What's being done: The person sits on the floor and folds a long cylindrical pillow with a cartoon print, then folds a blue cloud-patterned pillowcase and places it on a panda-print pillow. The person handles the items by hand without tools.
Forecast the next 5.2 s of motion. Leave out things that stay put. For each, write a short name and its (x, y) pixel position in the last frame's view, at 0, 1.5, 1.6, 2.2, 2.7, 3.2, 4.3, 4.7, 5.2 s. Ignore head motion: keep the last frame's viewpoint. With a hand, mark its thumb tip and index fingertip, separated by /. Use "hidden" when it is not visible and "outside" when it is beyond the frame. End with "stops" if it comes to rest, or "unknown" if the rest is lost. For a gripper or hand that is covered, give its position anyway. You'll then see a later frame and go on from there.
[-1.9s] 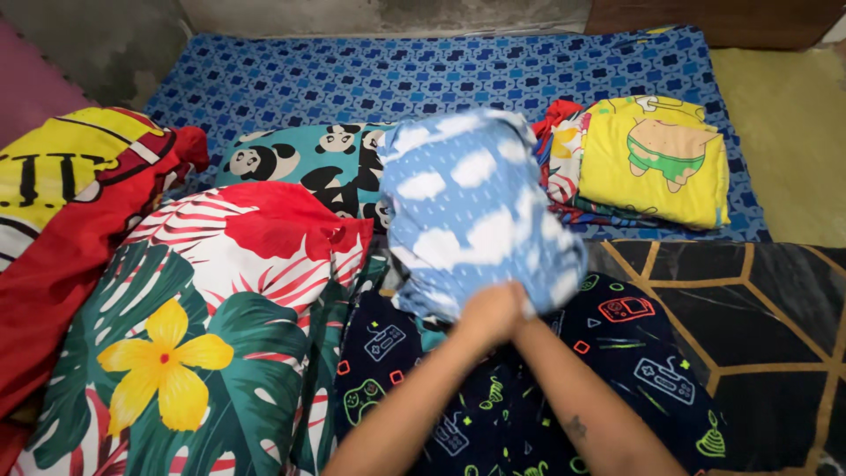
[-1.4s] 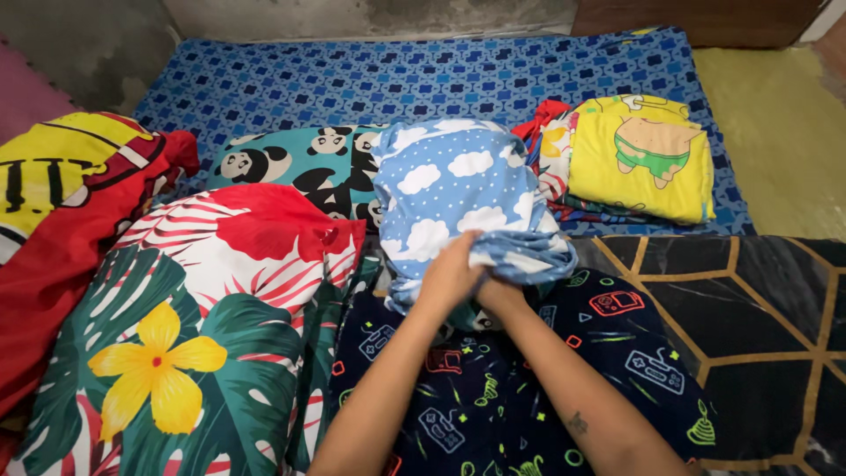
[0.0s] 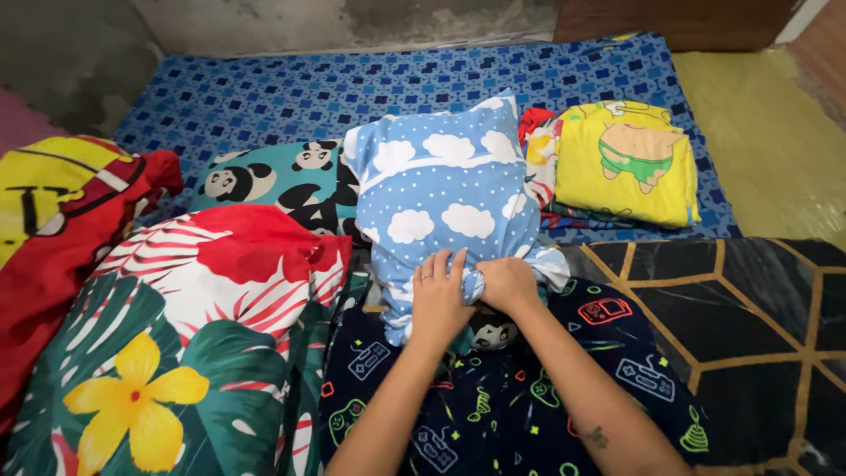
blue cloud-patterned pillowcase: (447, 212) (434, 217) (436, 218) (443, 227) (445, 161) (483, 152) (454, 179) (454, 183) (452, 191)
teal panda-print pillow: (486, 331) (490, 325) (487, 322) (493, 272) (497, 235) (519, 210) (507, 228) (500, 222) (516, 222)
left hand: (466, 303)/(459, 254) (483, 309)/(484, 251) (471, 294)/(479, 244) (474, 313)/(457, 281) (422, 275)/(382, 256) (464, 213)/(454, 182) (399, 274)/(395, 257) (407, 283)/(389, 254) (511, 267)/(513, 230)
right hand: (470, 281)/(480, 277) (520, 296)/(526, 285) (514, 313)/(524, 302) (478, 331)/(471, 281) (536, 212)/(537, 197) (523, 219)/(508, 218) (455, 252)/(447, 235) (509, 231)/(499, 227) (552, 196)/(550, 188)

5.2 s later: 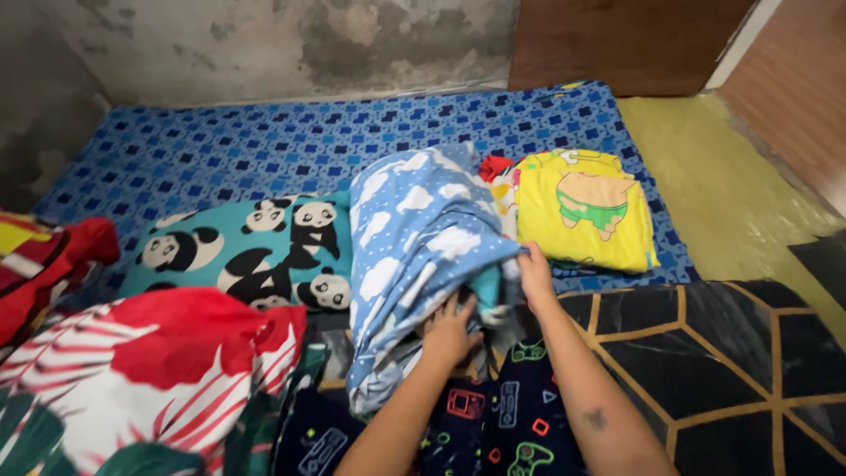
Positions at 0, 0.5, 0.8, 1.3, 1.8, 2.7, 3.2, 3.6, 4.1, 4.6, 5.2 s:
blue cloud-patterned pillowcase: (416, 245) (431, 237) (430, 224) (432, 228) (428, 231) (428, 231) (428, 231) (428, 231) (437, 228) (432, 238) (430, 242)
left hand: (479, 339)/(478, 297) (472, 251)/(470, 228) (462, 225)/(461, 208) (416, 328)/(417, 319) (409, 394)/(396, 389) (414, 405)/(409, 402) (424, 396)/(415, 400) (454, 383)/(441, 377) (400, 291)/(375, 265) (401, 331)/(391, 313) (394, 334)/(388, 315)
right hand: (517, 254)/(514, 245) (537, 309)/(523, 308) (532, 300)/(535, 293) (542, 299)/(557, 292) (539, 374)/(580, 357) (558, 457)/(581, 437) (579, 393)/(583, 378) (492, 309)/(496, 298) (505, 301)/(516, 270) (525, 325)/(529, 305) (513, 289)/(512, 272)

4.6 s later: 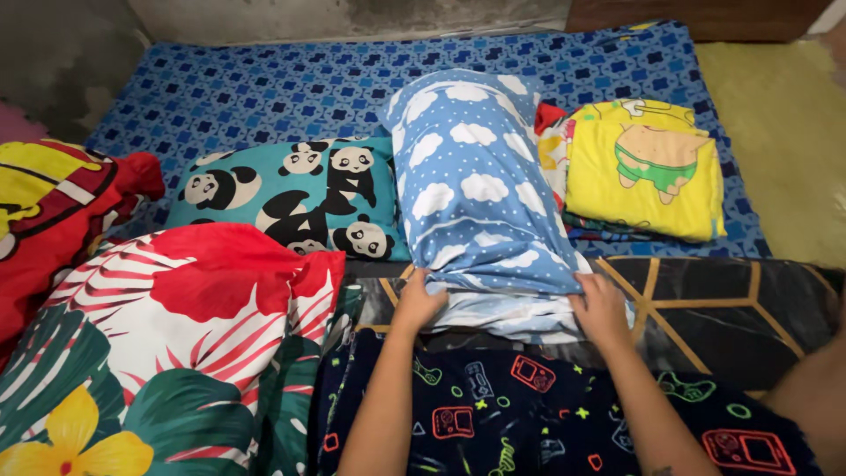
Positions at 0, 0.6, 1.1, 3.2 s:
teal panda-print pillow: (291, 196) (291, 196) (291, 196) (615, 342)
left hand: (439, 291)/(431, 273) (433, 293)/(427, 274) (430, 266)/(429, 254) (427, 357)/(450, 363)
right hand: (570, 295)/(577, 275) (564, 256)/(564, 239) (364, 239)/(368, 197) unknown

